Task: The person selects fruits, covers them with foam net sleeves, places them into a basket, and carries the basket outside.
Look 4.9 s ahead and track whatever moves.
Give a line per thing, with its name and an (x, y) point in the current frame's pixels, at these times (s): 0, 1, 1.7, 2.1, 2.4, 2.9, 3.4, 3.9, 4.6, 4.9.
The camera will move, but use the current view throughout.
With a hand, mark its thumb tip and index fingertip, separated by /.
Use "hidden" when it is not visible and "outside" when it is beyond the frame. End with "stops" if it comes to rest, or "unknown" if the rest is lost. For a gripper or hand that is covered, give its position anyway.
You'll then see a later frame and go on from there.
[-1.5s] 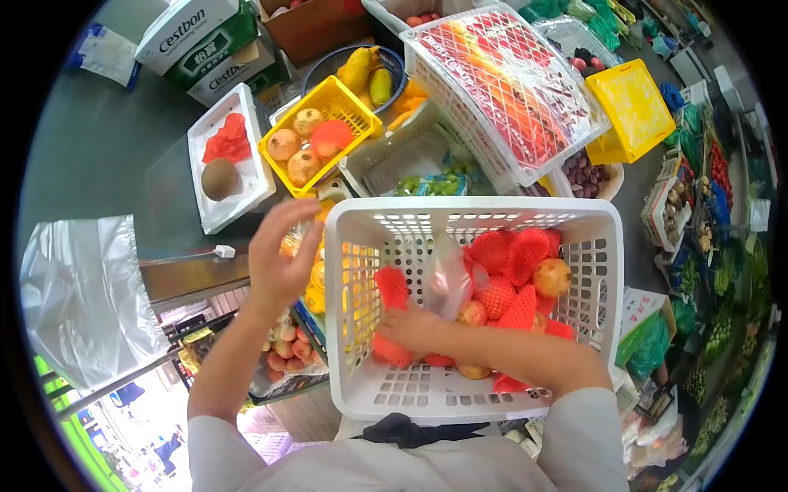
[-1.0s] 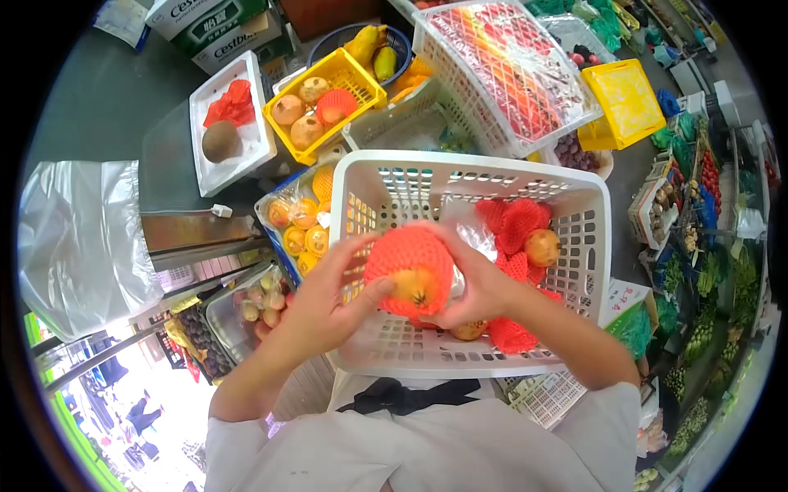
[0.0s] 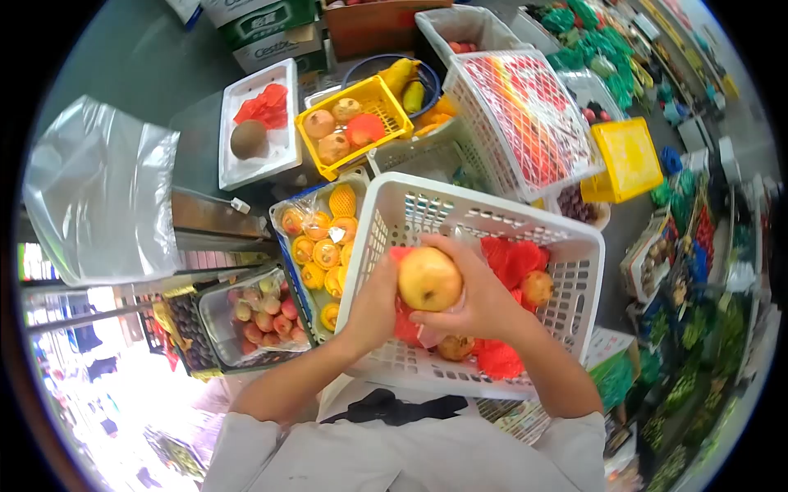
yellow-pink pomegranate: (430, 279) (370, 98) stops
red foam net sleeve: (404, 307) (399, 278) (399, 278) (399, 278) (399, 278) (399, 278) (399, 278) (399, 278) hidden hidden
orange pomegranate: (537, 288) hidden (529, 288) (491, 270) (416, 263) (380, 107) (388, 117) stops
pomegranate in red foam net: hidden hidden hidden hidden hidden hidden hidden (516, 260) (487, 261) (462, 274)
clear plastic bag: (460, 271) (460, 271) (460, 271) (460, 271) (460, 271) (460, 271) (460, 271) (398, 324) (400, 300) (400, 300)
left hand: (379, 254)/(411, 256) (373, 323)/(365, 302) (388, 326)/(380, 307) (395, 326)/(381, 290) (426, 302)/(401, 219) (395, 124)/(376, 98) (404, 134)/(400, 120) (386, 318)/(385, 292) (384, 314)/(379, 296) (414, 326)/(403, 274)
right hand: (430, 313)/(428, 239) (374, 101)/(369, 89) (539, 296)/(541, 274) (489, 304)/(488, 239) (431, 307)/(439, 234) (486, 321)/(489, 298) (491, 274)/(511, 253) (391, 300)/(383, 289) (496, 270)/(485, 243) (469, 310)/(472, 241)

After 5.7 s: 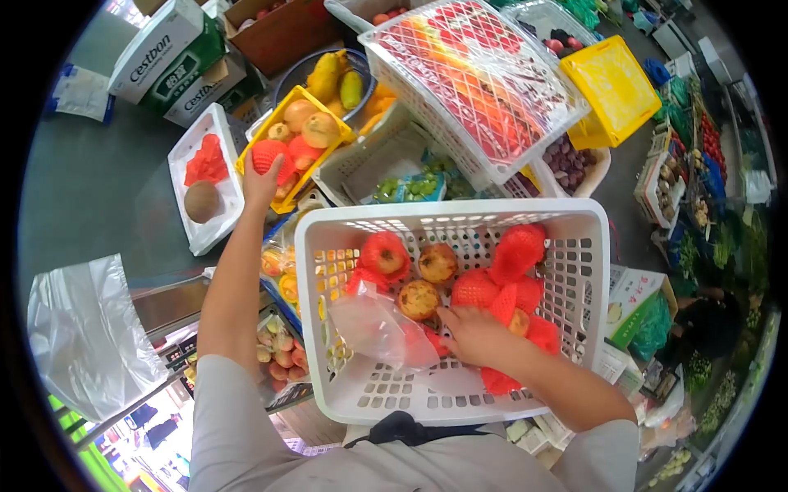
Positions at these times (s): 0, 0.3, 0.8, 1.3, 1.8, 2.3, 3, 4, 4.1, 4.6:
blemished yellow pomegranate: (437, 262) (437, 262) (429, 267) (432, 265) (328, 372) (214, 215) (223, 193) stops
blemished yellow pomegranate: (419, 299) (419, 299) (419, 299) (419, 299) (419, 299) (419, 299) (404, 287) (196, 180) (197, 179) (167, 188)
left hand: (279, 155)/(249, 150) (276, 191)/(261, 177) (341, 389)/(329, 373) (354, 391)/(343, 376) (341, 393)/(316, 325) (225, 203)/(208, 212) (234, 219)/(226, 208) (210, 168)/(191, 183) (211, 167)/(192, 183) (220, 186)/(215, 180)
right hand: (445, 343)/(445, 311) (455, 339)/(453, 314) (421, 282)/(421, 250) (437, 301)/(417, 273) (364, 413)/(322, 364) (460, 352)/(458, 319) (404, 302)/(401, 261) (380, 294)/(397, 244) (372, 290)/(396, 240) (374, 261)/(383, 233)

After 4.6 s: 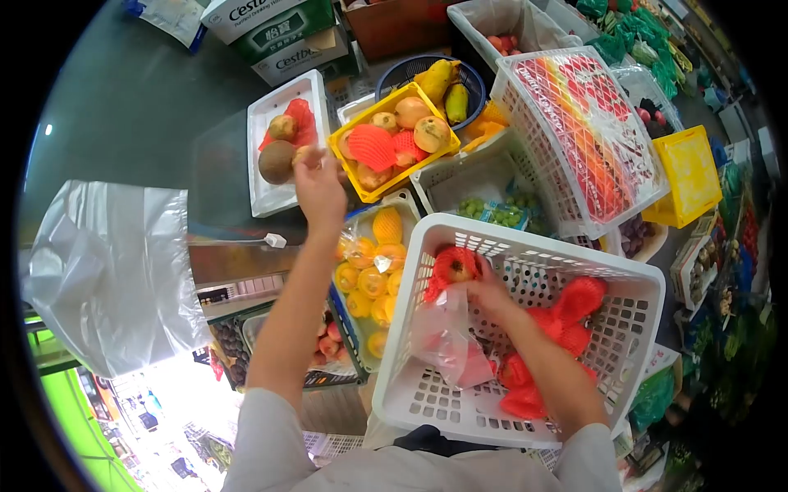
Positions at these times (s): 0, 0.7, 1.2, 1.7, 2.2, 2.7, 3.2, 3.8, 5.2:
pomegranate in red foam net: (457, 268) (464, 297) (341, 179) (296, 131) (280, 108) stops
pomegranate in red foam net: (542, 323) (532, 328) (526, 330) (521, 326) (503, 336) (303, 138) (292, 131) stops
yellow pomegranate: (559, 359) (559, 359) (559, 359) (559, 359) (559, 359) hidden hidden (553, 366) (394, 439)
pomegranate in red foam net: (574, 338) (574, 338) (574, 338) (574, 338) (574, 338) (574, 338) (574, 338) (574, 338) (545, 329)
left hand: (330, 157)/(322, 148) (476, 338)/(483, 280) (335, 179)/(331, 161) (291, 134)/(282, 137) (504, 353)/(526, 276) (292, 126)/(295, 122) (297, 136)/(289, 136) (422, 344)/(424, 326) (384, 403)/(422, 403)
right hand: (459, 277)/(468, 252) (482, 296)/(466, 289) (516, 341)/(521, 308) (507, 336)/(519, 305) (499, 346)/(498, 308) (531, 338)/(530, 318) (526, 362)/(534, 332) (545, 370)/(547, 347) (543, 355)/(564, 305)

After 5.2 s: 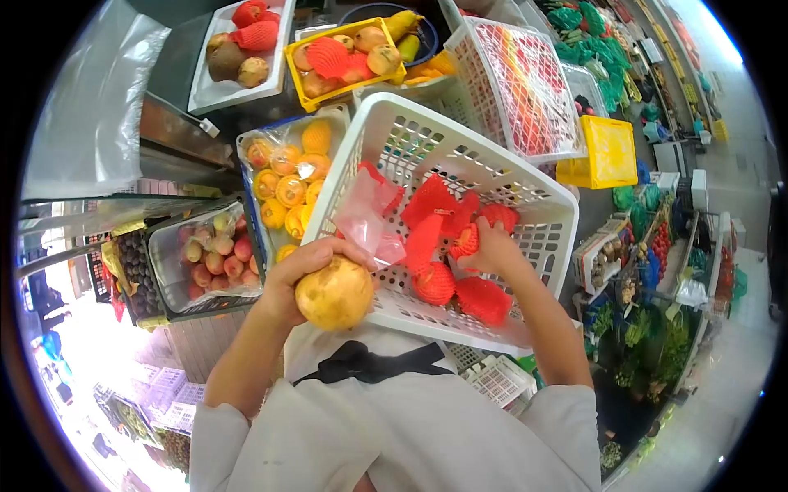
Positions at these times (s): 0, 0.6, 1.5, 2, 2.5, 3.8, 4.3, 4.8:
yellow pomegranate: (335, 293) (349, 361) (249, 99) (224, 50) (237, 34) (364, 38) stops
pomegranate in red foam net: (464, 241) (401, 315) (233, 78) (215, 31) (223, 20) stops
large yellow-pink pomegranate: (433, 283) (433, 283) (433, 283) (433, 283) (433, 283) (433, 283) (430, 283) (424, 262)
red foam net sleeve: (433, 283) (433, 283) (433, 283) (433, 283) (433, 283) (433, 283) (424, 286) (420, 264)
left hand: (323, 250)/(362, 258) (362, 319)/(388, 306) (226, 75)/(246, 74) (218, 25)/(217, 30) (235, 12)/(243, 18) (370, 54)/(373, 17) (367, 131)/(371, 118) (354, 238)/(356, 221)
right hand: (463, 266)/(484, 222) (436, 337)/(421, 257) (438, 260)/(440, 232) (478, 293)/(481, 271) (449, 309)/(449, 298) (442, 326)/(449, 313) (440, 302)/(442, 274) (442, 290)/(422, 238)

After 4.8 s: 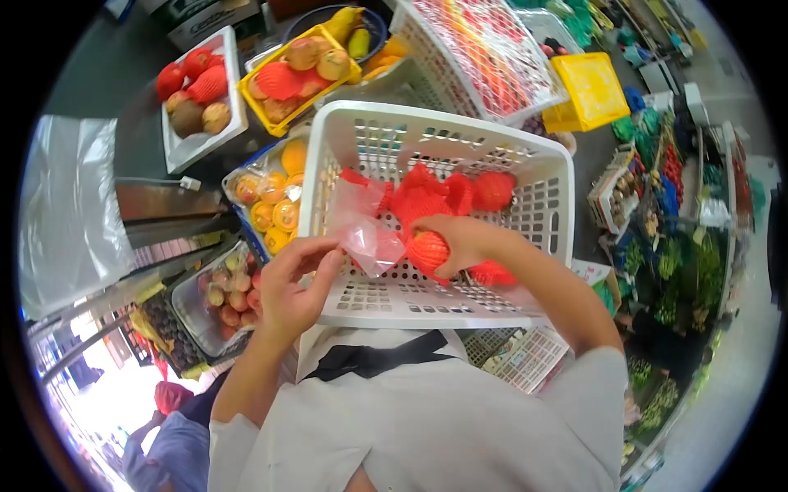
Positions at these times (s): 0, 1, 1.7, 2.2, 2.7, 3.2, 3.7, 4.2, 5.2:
large yellow-pink pomegranate: (427, 251) (413, 209) (392, 213) (392, 215) (275, 137) (244, 108) (254, 108) (249, 103) (219, 87)
red foam net sleeve: (427, 252) (331, 214) (365, 234) stops
left hand: (336, 258)/(334, 241) (324, 209)/(321, 178) (403, 232)/(389, 174) (394, 223)/(384, 179) (249, 124)/(275, 121) (248, 94)/(237, 101) (267, 123)/(242, 92) (260, 114)/(239, 90) (239, 105)/(219, 104)
right hand: (446, 278)/(415, 231) (439, 213)/(413, 186) (399, 254)/(437, 187) (391, 254)/(417, 184) (377, 245)/(389, 176) (377, 237)/(379, 187) (379, 236)/(378, 195) (383, 231)/(380, 190) (489, 205)/(496, 180)

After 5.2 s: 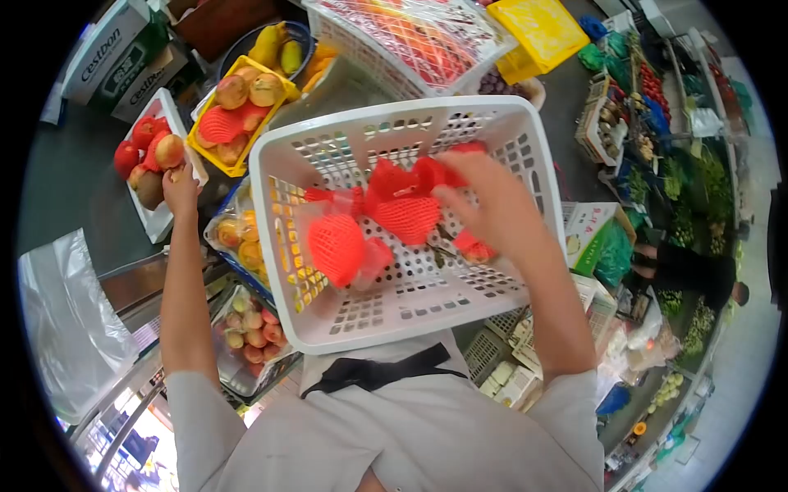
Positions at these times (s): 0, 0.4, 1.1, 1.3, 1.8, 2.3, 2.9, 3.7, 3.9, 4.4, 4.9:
small blemished pomegranate: hidden (470, 250) (415, 235) (409, 211) (354, 253) (278, 286) (251, 302) (187, 236) (199, 205) (142, 189) (127, 158)
red foam net sleeve: (474, 245) (470, 243) (460, 166) (422, 180) stops
pomegranate in red foam net: (467, 156) (467, 156) (467, 156) (467, 156) (467, 156) (459, 168) (434, 202) (481, 255) (451, 249) (463, 236) (462, 241)
left hand: (190, 163)/(173, 167) (222, 215)/(207, 205) (328, 291)/(319, 269) (329, 286)/(323, 266) (370, 298)/(321, 244) (326, 292)/(264, 246) (306, 294)/(242, 255) (177, 231)/(207, 207) (189, 195)/(207, 185) (145, 166)/(150, 183) (160, 150)/(156, 160)
right hand: (445, 194)/(447, 163) (488, 252)/(480, 226) (447, 202)/(428, 183) (416, 243)/(404, 217) (350, 265)/(343, 225) (462, 165)/(464, 150) (429, 212)/(436, 169) (509, 218)/(465, 216) (486, 234)/(445, 218) (506, 221)/(456, 205) (504, 228)/(455, 203)

